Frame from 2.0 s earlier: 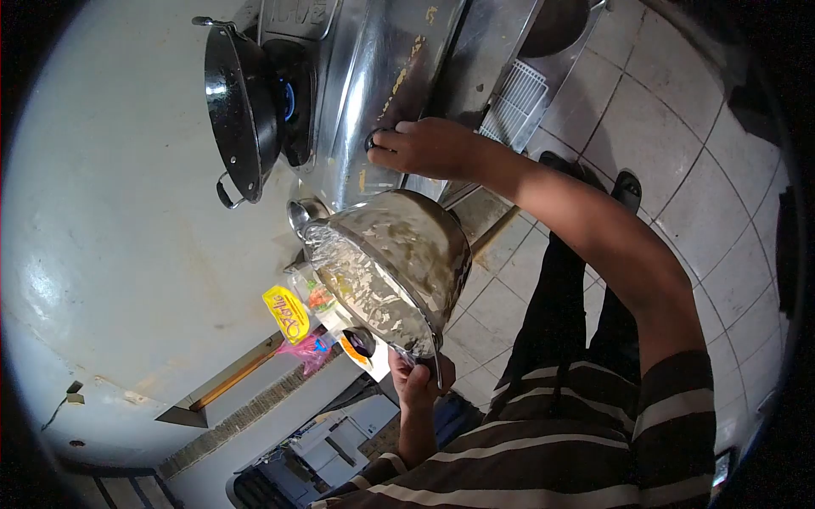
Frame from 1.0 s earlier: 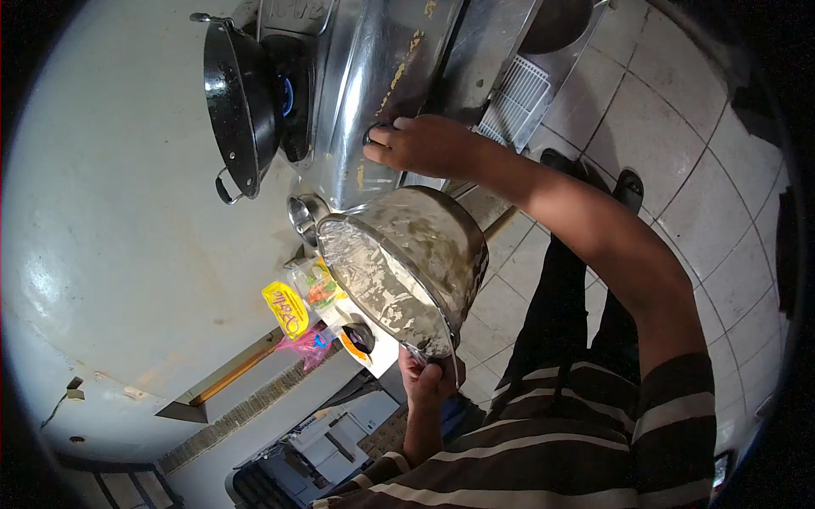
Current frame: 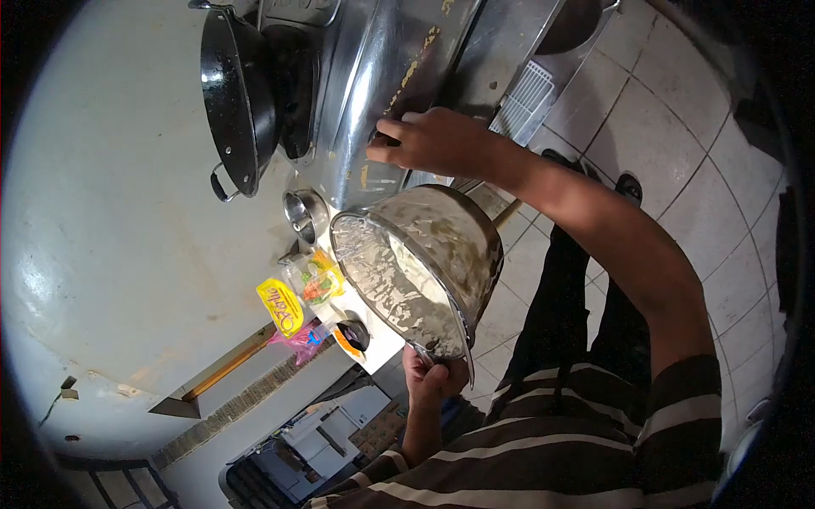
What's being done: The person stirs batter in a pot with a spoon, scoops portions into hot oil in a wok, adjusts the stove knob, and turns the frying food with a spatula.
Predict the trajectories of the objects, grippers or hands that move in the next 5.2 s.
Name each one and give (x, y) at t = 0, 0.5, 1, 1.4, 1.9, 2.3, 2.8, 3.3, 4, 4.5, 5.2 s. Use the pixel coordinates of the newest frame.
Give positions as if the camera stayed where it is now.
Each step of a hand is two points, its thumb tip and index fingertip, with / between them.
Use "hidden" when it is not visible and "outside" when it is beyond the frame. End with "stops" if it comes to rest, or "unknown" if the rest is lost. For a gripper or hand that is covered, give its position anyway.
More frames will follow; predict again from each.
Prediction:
metal batter pot with handle: (415, 270) (412, 263) (414, 263) (424, 266) (429, 267) (416, 271) (299, 289) (207, 280) (136, 259) (132, 210) (128, 251)
metal spoon: (467, 359) (467, 359) (467, 359) (467, 359) (467, 359) (467, 359) (467, 359) (295, 208) (116, 181) (180, 151) (157, 217)
black stove knob: (382, 137) (383, 141) (381, 138) (382, 141) (383, 141) (394, 164) stops
left hand: (438, 371)/(439, 324) (435, 362)/(436, 314) (436, 364)/(433, 315) (442, 365)/(444, 318) (448, 367)/(449, 320) (432, 373)/(434, 326) (342, 408)/(343, 365) (272, 391)/(276, 353) (183, 354)/(194, 327) (159, 300)/(185, 279) (171, 337)/(187, 330)
right hand: (405, 149)/(377, 142) (401, 158)/(373, 161) (399, 161)/(371, 165) (400, 155)/(373, 160) (399, 156)/(378, 160) (406, 165)/(388, 132) (319, 446)/(283, 380) (165, 370)/(137, 345) (40, 297)/(49, 302) (65, 248)/(71, 257) (50, 322)/(68, 331)

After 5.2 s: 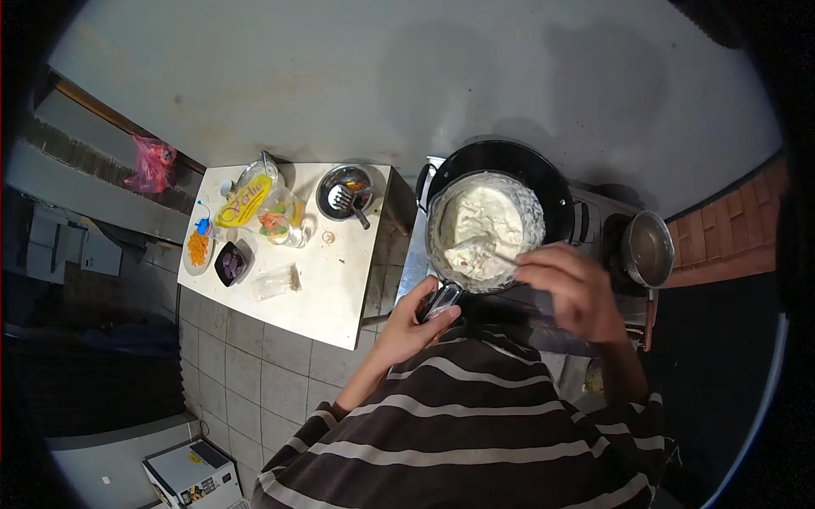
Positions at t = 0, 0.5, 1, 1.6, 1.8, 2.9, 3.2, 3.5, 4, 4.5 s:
metal batter pot with handle: (484, 232) (432, 236) (417, 225) (423, 220) (422, 220) (429, 242) (437, 242) (437, 241) (440, 237) (447, 237)
metal spoon: (497, 256) (448, 260) (445, 255) (463, 248) (466, 254) (479, 271) (466, 268) (445, 274) (456, 265) (487, 249)
left hand: (458, 309)/(444, 302) (398, 305)/(393, 293) (385, 296)/(384, 282) (399, 290)/(390, 286) (399, 290)/(390, 286) (403, 307)/(397, 301) (404, 305)/(400, 300) (402, 304)/(400, 296) (413, 304)/(404, 288) (429, 310)/(418, 300)
right hand: (551, 282)/(524, 271) (482, 303)/(449, 278) (457, 282)/(436, 263) (477, 248)/(467, 255) (484, 252)/(467, 258) (512, 277)/(497, 279) (475, 297)/(465, 289) (455, 313)/(439, 297) (476, 269)/(465, 277) (541, 237)/(521, 245)

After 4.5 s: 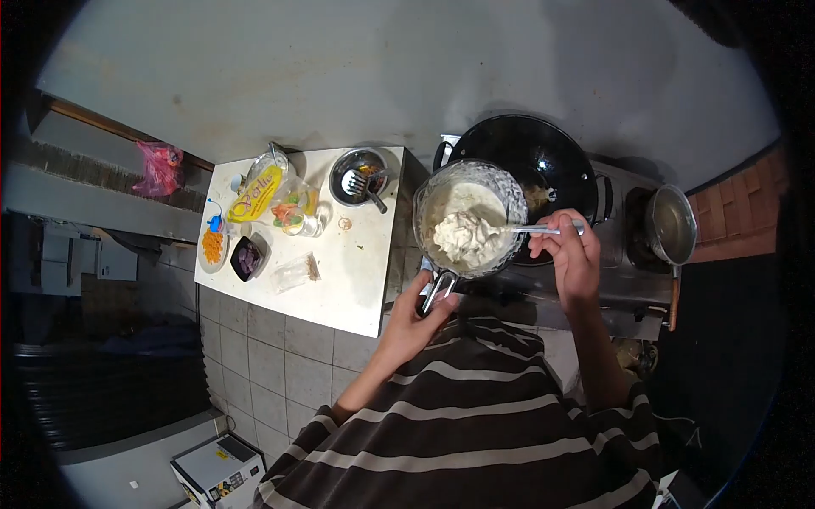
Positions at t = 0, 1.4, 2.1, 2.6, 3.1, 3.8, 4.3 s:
metal batter pot with handle: (470, 219) (480, 177) (445, 178) (416, 187) (424, 186) stops
metal spoon: (512, 229) (521, 136) (550, 118) (526, 135) (517, 136) (518, 133) (525, 128)
left hand: (455, 297)/(443, 287) (467, 236)/(459, 237) (431, 247)/(421, 240) (402, 266)/(393, 258) (406, 263)/(398, 261) (406, 263)/(403, 258) (409, 266)/(407, 260)
right hand: (570, 216)/(549, 224) (564, 112)/(549, 124) (592, 100)/(579, 109) (542, 117)/(537, 126) (531, 127)/(530, 131) (545, 145)/(537, 142) (547, 131)/(542, 131)

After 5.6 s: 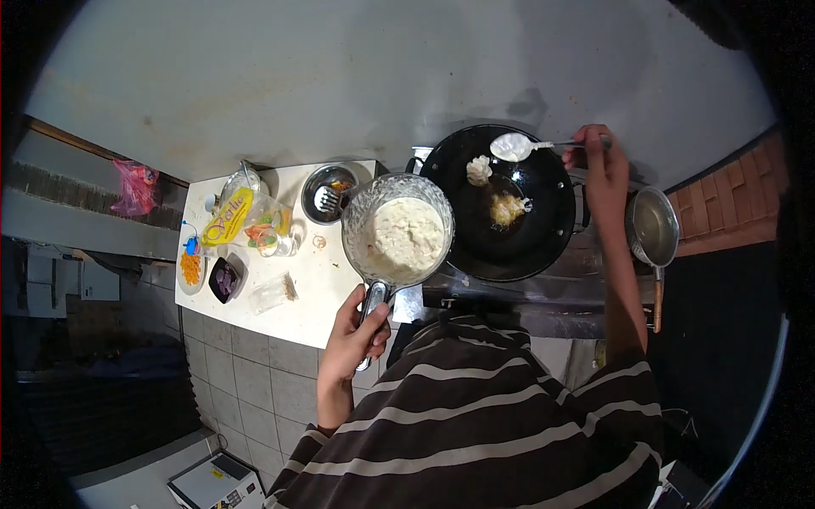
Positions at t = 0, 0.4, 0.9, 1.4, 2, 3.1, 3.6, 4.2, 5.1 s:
metal batter pot with handle: (396, 230) (397, 246) (391, 243) (393, 242) (409, 241) (422, 239) (422, 244) (397, 269) (400, 284)
metal spoon: (542, 145) (519, 175) (505, 174) (502, 155) (447, 217) (439, 256) (469, 243) (455, 280) (434, 321)
left hand: (387, 307)/(379, 303) (388, 321)/(384, 316) (387, 319)/(380, 313) (386, 314)/(380, 312) (408, 319)/(399, 309) (423, 316)/(407, 297) (420, 319)/(409, 311) (402, 346)/(388, 342) (407, 358)/(393, 353)
right hand: (597, 129)/(579, 138) (536, 147)/(535, 154) (520, 141)/(521, 147) (523, 128)/(518, 138) (487, 199)/(485, 206) (464, 237)/(462, 248) (516, 215)/(498, 229) (483, 314)/(479, 309) (459, 330)/(458, 327)

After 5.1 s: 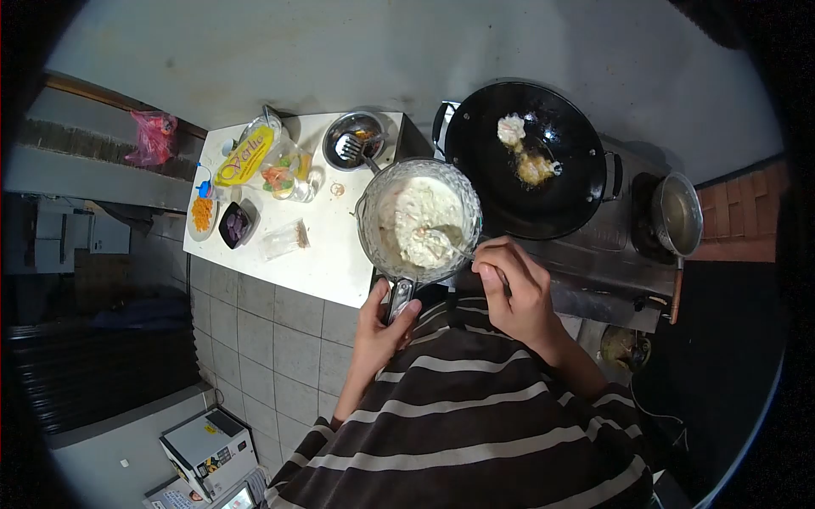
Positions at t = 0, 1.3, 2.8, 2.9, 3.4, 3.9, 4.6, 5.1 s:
metal batter pot with handle: (419, 220) (419, 220) (387, 215) (385, 212) (414, 199) (447, 186) (488, 170) (505, 163)
metal spoon: (456, 252) (449, 247) (414, 240) (416, 238) (434, 225) (498, 204) (560, 185) (526, 198)
left hand: (419, 303)/(403, 297) (420, 301)/(407, 296) (365, 289)/(360, 285) (364, 287)/(359, 281) unknown
right hand: (484, 266)/(483, 262) (475, 255)/(474, 253) (463, 241)/(448, 252) (466, 240)/(451, 249) (493, 231)/(474, 240) (564, 202)/(542, 214) (613, 184)/(589, 196) (562, 257)/(557, 240)

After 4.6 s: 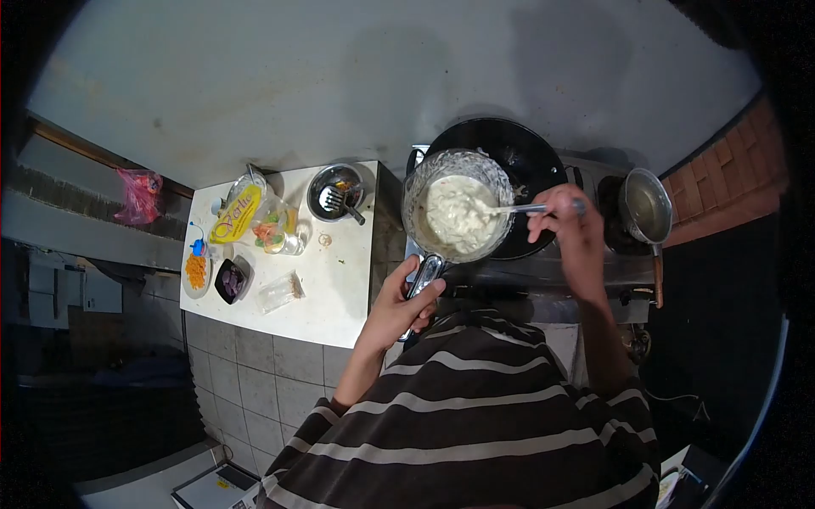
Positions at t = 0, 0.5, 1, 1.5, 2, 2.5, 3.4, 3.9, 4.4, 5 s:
metal spoon: (517, 209) (488, 225) (515, 212) (476, 243) (486, 237) (480, 220) (482, 231) (499, 239) (500, 222) (485, 242)
left hand: (445, 284)/(432, 281) (452, 282)/(441, 273) (446, 280)/(434, 276) (447, 284)/(435, 278) (448, 284)/(436, 278) (435, 277)/(425, 269) (447, 268)/(438, 261) (454, 281)/(442, 274) stops
right hand: (562, 198)/(544, 212) (527, 267)/(518, 254) (555, 246)/(545, 235) (516, 253)/(502, 255) (525, 225)/(507, 243) (527, 208)/(514, 222) (513, 236)/(508, 241) (536, 229)/(520, 244) (547, 211)/(537, 224) (522, 237)/(510, 254)

